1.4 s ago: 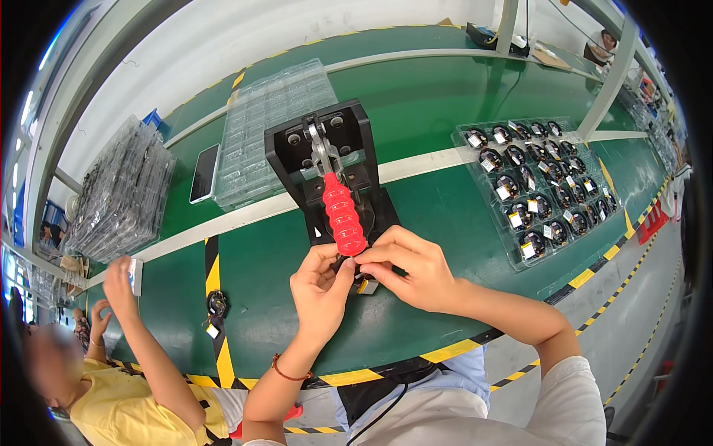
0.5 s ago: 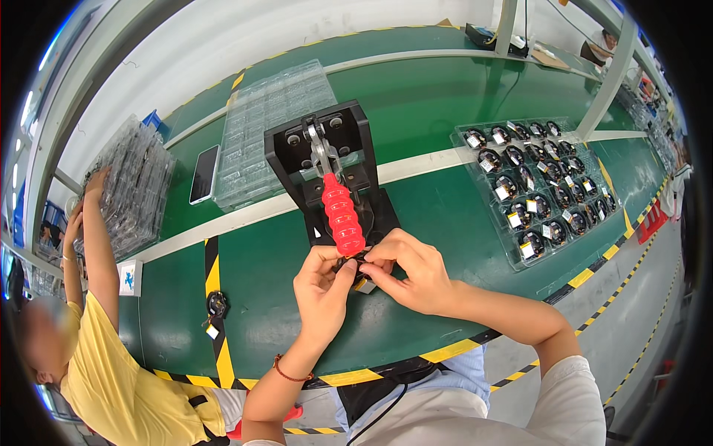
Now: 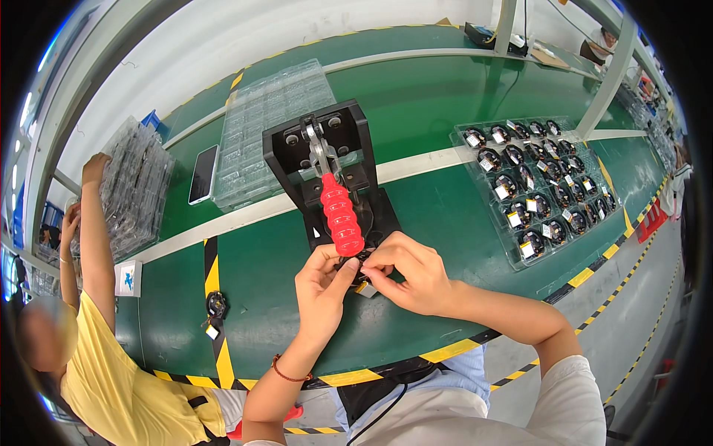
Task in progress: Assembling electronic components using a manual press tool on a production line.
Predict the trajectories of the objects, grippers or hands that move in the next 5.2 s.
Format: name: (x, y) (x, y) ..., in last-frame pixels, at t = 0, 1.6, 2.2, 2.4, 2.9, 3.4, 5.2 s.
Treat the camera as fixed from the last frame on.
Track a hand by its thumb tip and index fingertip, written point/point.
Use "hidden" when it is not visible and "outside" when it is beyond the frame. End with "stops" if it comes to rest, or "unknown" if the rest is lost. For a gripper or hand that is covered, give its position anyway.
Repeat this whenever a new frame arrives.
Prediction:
red-handled press lever: (341, 217) (341, 217) (341, 217) (341, 217) (341, 217) (332, 212) (292, 82)
round black component with white tab: (360, 274) (359, 274) (357, 278) (362, 272) (357, 264) (330, 258) (363, 269)
left hand: (352, 263)/(352, 250) (354, 263)/(353, 248) (352, 265)/(352, 254) (356, 263)/(355, 249) (337, 258)/(337, 252) (319, 244)/(321, 238) (350, 289)/(353, 258)
right hand: (368, 270)/(372, 264) (367, 267)/(371, 255) (364, 276)/(367, 262) (367, 268)/(371, 252) (376, 262)/(374, 242) (302, 231)/(321, 195) (599, 180)/(595, 162)

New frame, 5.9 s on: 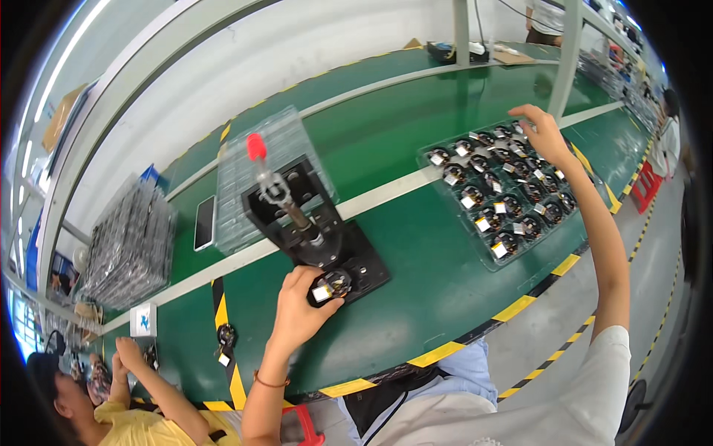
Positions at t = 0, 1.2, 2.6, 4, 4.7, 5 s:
red-handled press lever: (256, 147) (302, 250) stops
round black component with white tab: (226, 336) (226, 336) (285, 321) (352, 294) stops
left hand: (335, 303)/(323, 272) (342, 314)/(317, 313) (285, 323)/(281, 313) (353, 296)/(356, 289) (325, 272)/(344, 273) (330, 279)/(338, 274)
right hand: (525, 124)/(513, 112) (308, 251)/(296, 262) (375, 275)/(354, 269) (360, 299)/(351, 281) stops

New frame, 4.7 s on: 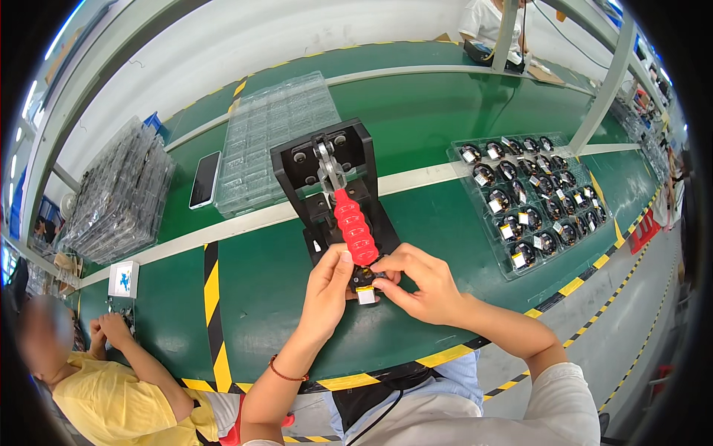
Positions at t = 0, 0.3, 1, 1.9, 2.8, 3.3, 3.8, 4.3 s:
red-handled press lever: (354, 230) (354, 230) (354, 230) (354, 230) (344, 231) (297, 95) (290, 107) (290, 107)
round black component with white tab: (362, 272) (362, 272) (362, 272) (362, 272) (362, 272) (362, 272) (353, 277) (475, 205)
round black component with white tab: (365, 279) (362, 280) (368, 279) (373, 279) (352, 278) (269, 305) (303, 293) (338, 279)
left hand: (347, 251)/(365, 255) (350, 259)/(358, 255) (367, 274)/(366, 254) (368, 276)/(371, 257) (349, 283)/(356, 262) (262, 311)/(263, 284) (307, 296)/(294, 280) (335, 294)/(329, 261)
right hand: (378, 284)/(377, 269) (377, 281)/(377, 268) (382, 278)/(377, 269) (380, 281)/(385, 261) (318, 251)/(341, 220) (288, 89)/(322, 111) (358, 298)/(346, 261) (466, 222)/(462, 188)

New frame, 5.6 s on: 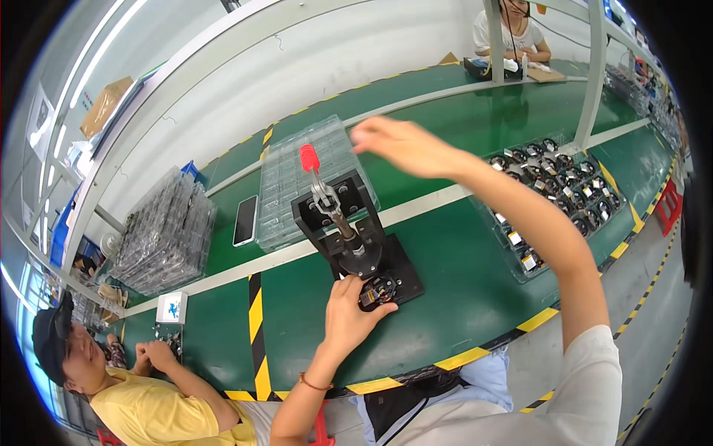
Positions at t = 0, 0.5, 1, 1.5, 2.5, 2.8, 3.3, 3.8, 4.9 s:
red-handled press lever: (309, 158) (310, 151) (311, 154) (297, 159) (354, 261) stops
left hand: (391, 307)/(371, 281) (383, 306)/(371, 279) (386, 308)/(375, 284) (387, 310)/(366, 295) (342, 280)/(326, 268) (356, 295)/(330, 267) (364, 305)/(331, 269) (352, 307)/(320, 272) (347, 294)/(321, 254)
right hand: (357, 137)/(354, 135) (290, 158)/(300, 164) (293, 156)/(301, 159) (287, 173)/(276, 142) (395, 279)/(392, 251) (394, 286)/(389, 248) (391, 294)/(384, 268) (387, 302)/(388, 292) (386, 316)/(387, 310)

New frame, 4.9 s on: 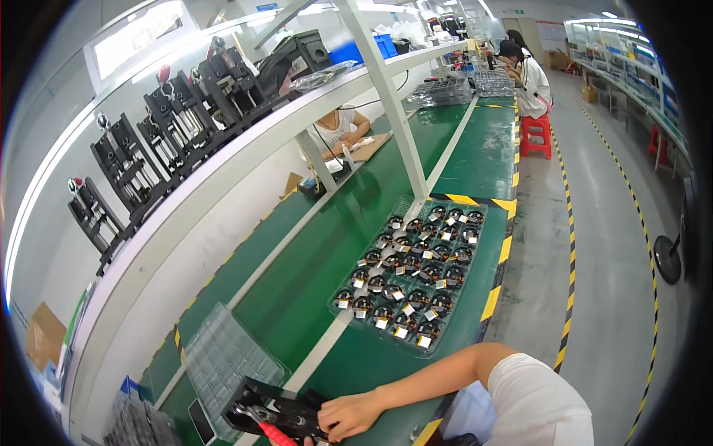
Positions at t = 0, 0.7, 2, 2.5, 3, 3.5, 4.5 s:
left hand: (308, 441)/(266, 426) (306, 440)/(283, 431) (304, 442)/(290, 432) (304, 440)/(284, 429) (305, 439)/(283, 428) (308, 439)/(273, 426) (306, 438)/(273, 424)

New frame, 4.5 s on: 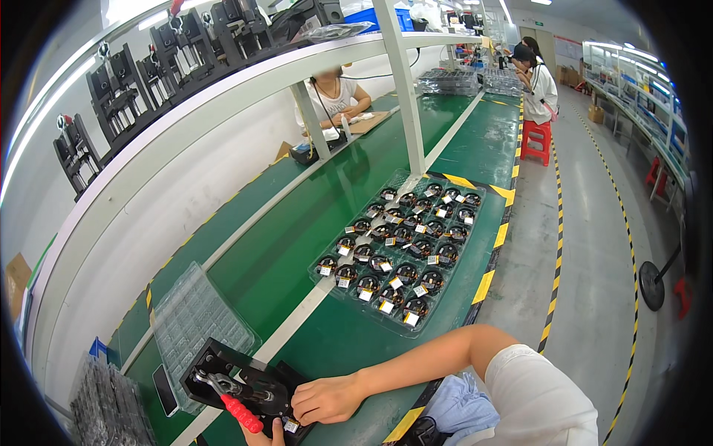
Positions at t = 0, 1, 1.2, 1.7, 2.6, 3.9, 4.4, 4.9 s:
left hand: (278, 419)/(242, 400) (279, 420)/(243, 402) (280, 420)/(246, 401) (290, 407)/(247, 391) (285, 420)/(251, 402) stops
right hand: (319, 421)/(307, 423) (316, 420)/(303, 422) (319, 419)/(304, 421) (327, 399)/(313, 405) (317, 416)/(309, 413) (314, 417)/(307, 416) stops

